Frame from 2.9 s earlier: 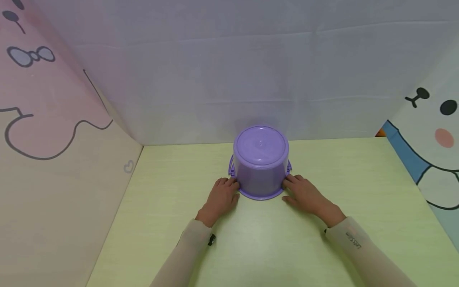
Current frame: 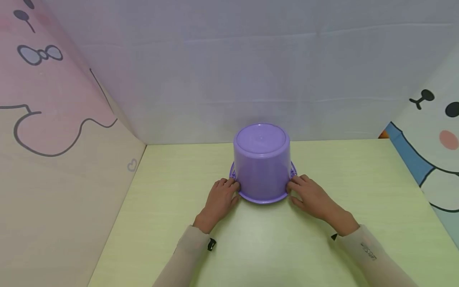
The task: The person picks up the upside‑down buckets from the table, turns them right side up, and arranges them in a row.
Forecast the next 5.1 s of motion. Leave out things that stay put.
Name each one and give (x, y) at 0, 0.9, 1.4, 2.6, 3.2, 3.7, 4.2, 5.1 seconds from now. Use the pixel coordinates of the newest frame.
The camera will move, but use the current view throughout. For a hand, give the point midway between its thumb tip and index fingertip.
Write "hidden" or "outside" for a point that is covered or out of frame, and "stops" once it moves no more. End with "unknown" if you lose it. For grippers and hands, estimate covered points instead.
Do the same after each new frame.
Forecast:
purple plastic bucket: (263, 164) (263, 163) (264, 162) (264, 158) stops
left hand: (237, 193) (239, 194) (238, 194) (237, 191) (236, 187) (235, 182) (235, 180) (234, 177)
right hand: (289, 196) (290, 195) (289, 194) (293, 189) (295, 183) (294, 178) (294, 175) (293, 172)

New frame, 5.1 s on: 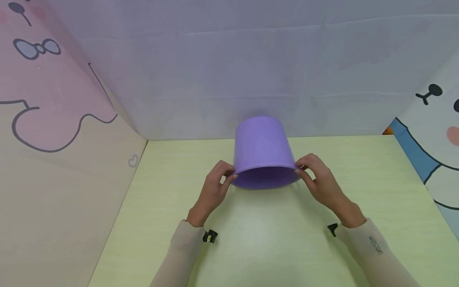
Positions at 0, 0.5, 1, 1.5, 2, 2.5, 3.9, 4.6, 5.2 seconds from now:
right hand: (295, 169) (294, 168) (299, 169) (301, 172) (296, 178) (297, 178) (301, 174) stops

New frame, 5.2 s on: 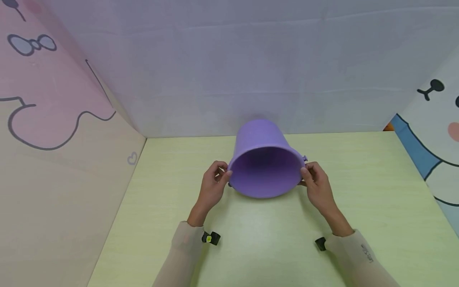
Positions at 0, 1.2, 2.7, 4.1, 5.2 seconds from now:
purple plastic bucket: (264, 159) (266, 160) (267, 160) (266, 153) (264, 149)
left hand: (230, 170) (230, 167) (229, 163) (229, 156) (227, 153)
right hand: (301, 170) (303, 163) (304, 162) (302, 150) (300, 149)

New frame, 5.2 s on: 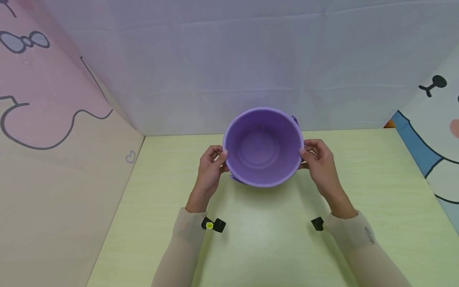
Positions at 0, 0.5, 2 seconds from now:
left hand: (226, 152) (226, 149) (226, 139)
right hand: (299, 147) (299, 143) (294, 131)

